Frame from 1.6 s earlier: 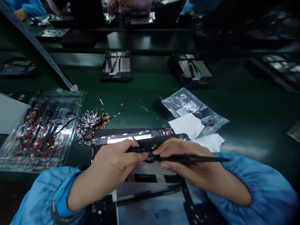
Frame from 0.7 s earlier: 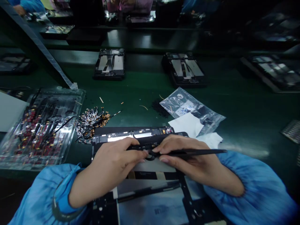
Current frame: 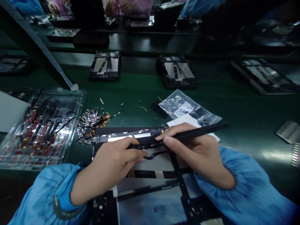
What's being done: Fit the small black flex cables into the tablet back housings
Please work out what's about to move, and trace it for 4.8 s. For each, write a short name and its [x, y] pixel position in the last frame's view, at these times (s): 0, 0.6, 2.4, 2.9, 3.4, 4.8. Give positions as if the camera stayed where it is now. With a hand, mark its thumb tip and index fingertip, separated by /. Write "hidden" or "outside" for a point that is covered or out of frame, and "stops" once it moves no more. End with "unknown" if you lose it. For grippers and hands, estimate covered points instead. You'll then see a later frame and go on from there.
black tweezers: [192, 133] [253, 139] [200, 164] [202, 164] [212, 162] hidden
black tablet housing: [148, 186] [155, 187] [119, 125] [118, 124] [154, 183] [103, 68]
black tablet housing: [177, 71] [177, 71] [177, 71] [177, 71] [177, 71] [149, 63]
left hand: [140, 155]/[147, 154] [147, 144]/[141, 145] [137, 139]/[161, 154] [133, 132]/[154, 148] [133, 133]/[136, 121] [98, 123]/[100, 119]
right hand: [163, 139]/[163, 139] [217, 131]/[215, 133] [186, 165]/[179, 159] [190, 165]/[181, 160] [192, 162]/[178, 149] [160, 49]/[160, 51]

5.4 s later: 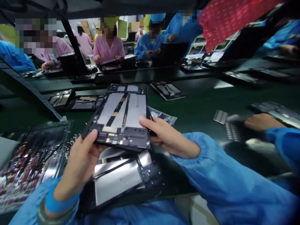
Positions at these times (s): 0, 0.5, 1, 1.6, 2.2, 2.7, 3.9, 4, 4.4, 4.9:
black tweezers: [150, 116] [202, 126] [189, 124] [152, 128] [125, 131] [123, 132] [136, 124] [135, 125] [134, 127] [140, 124]
black tablet housing: [121, 116] [118, 172] [115, 171] [129, 175] stops
small black flex cable: hidden hidden hidden hidden hidden hidden [80, 143] [78, 145] [57, 148] [54, 154]
left hand: [97, 128]/[98, 127] [95, 147]/[94, 143] [93, 145]/[87, 139] [125, 153]/[124, 140] [121, 152]/[118, 149] [119, 149]/[118, 152] [78, 143]/[77, 146] [74, 146]/[73, 146] [53, 153]/[53, 154] [51, 163]/[52, 157]
right hand: [139, 120]/[147, 128] [189, 122]/[188, 125] [177, 124]/[178, 124] [140, 132]/[143, 134] [118, 132]/[121, 136] [116, 132]/[120, 138] [123, 131]/[128, 131] [121, 133]/[127, 133] [121, 134]/[126, 135] [128, 131]/[133, 128]

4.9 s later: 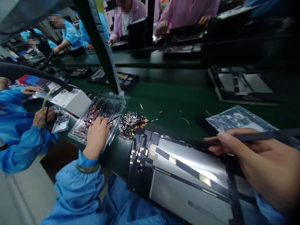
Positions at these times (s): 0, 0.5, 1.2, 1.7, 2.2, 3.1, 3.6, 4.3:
black tweezers: [253, 137] [238, 124] [164, 144] [167, 150] [187, 152] [191, 160] [289, 149] [171, 181]
small black flex cable: [112, 119] [105, 105] [160, 117] [171, 119] [177, 128] [173, 132] [229, 144] [160, 151]
left hand: [110, 126]/[110, 121] [106, 108]/[109, 108] [157, 130]/[160, 131] [170, 135]/[176, 131] [170, 137]/[177, 134] [169, 132]/[170, 130] [106, 129]/[105, 129] [154, 146]/[157, 150]
right hand: [215, 136]/[219, 135] [223, 126]/[207, 125] [165, 133]/[155, 126] [176, 136]/[167, 126] [192, 138]/[187, 144] [183, 142]/[179, 146] [237, 137]/[233, 147] [170, 163]/[170, 173]

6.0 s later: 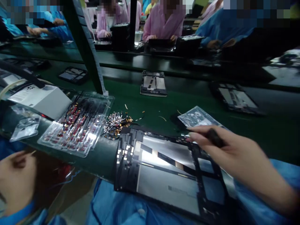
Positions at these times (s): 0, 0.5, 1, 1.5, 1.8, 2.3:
black tweezers: [209, 134] [179, 160] [173, 159] [178, 160] [192, 166] [193, 167]
small black flex cable: [186, 134] [175, 139] [174, 139] [175, 140] [180, 144] [181, 144]
right hand: [193, 135]/[188, 133] [187, 149]/[178, 143] [187, 151]/[175, 142] [194, 151]/[180, 147] [210, 157]/[189, 149] [205, 155]/[190, 148]

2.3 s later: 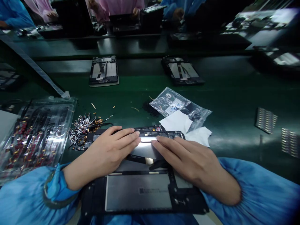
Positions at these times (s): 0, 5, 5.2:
black tweezers: [158, 165] [272, 132] [249, 125]
black tablet housing: [183, 70] [127, 167] [130, 170]
left hand: [128, 147]/[142, 141] [97, 143]/[95, 132] [99, 123]/[93, 116]
right hand: [168, 148]/[155, 142] [257, 122]/[235, 125] [224, 122]/[223, 120]

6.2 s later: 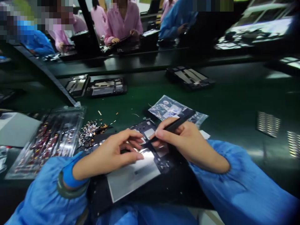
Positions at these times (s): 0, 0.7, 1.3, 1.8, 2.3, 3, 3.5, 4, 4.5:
black tweezers: [171, 128] [140, 131] [137, 132] [137, 134] [136, 135] [136, 132] [134, 134] stops
left hand: [143, 157]/[142, 139] [134, 158]/[131, 153] [132, 151]/[128, 155] [126, 142]/[127, 157] [128, 158]/[129, 161] [128, 150]/[127, 154] [128, 152]/[126, 158] [129, 156]/[126, 159] [128, 155]/[126, 160]
right hand: [152, 132]/[157, 132] [128, 130]/[133, 135] [126, 136]/[133, 138] [126, 135]/[133, 139] [123, 140]/[131, 140] [124, 133]/[131, 135] [123, 135]/[130, 138] [125, 134]/[130, 139] [122, 136]/[130, 140]

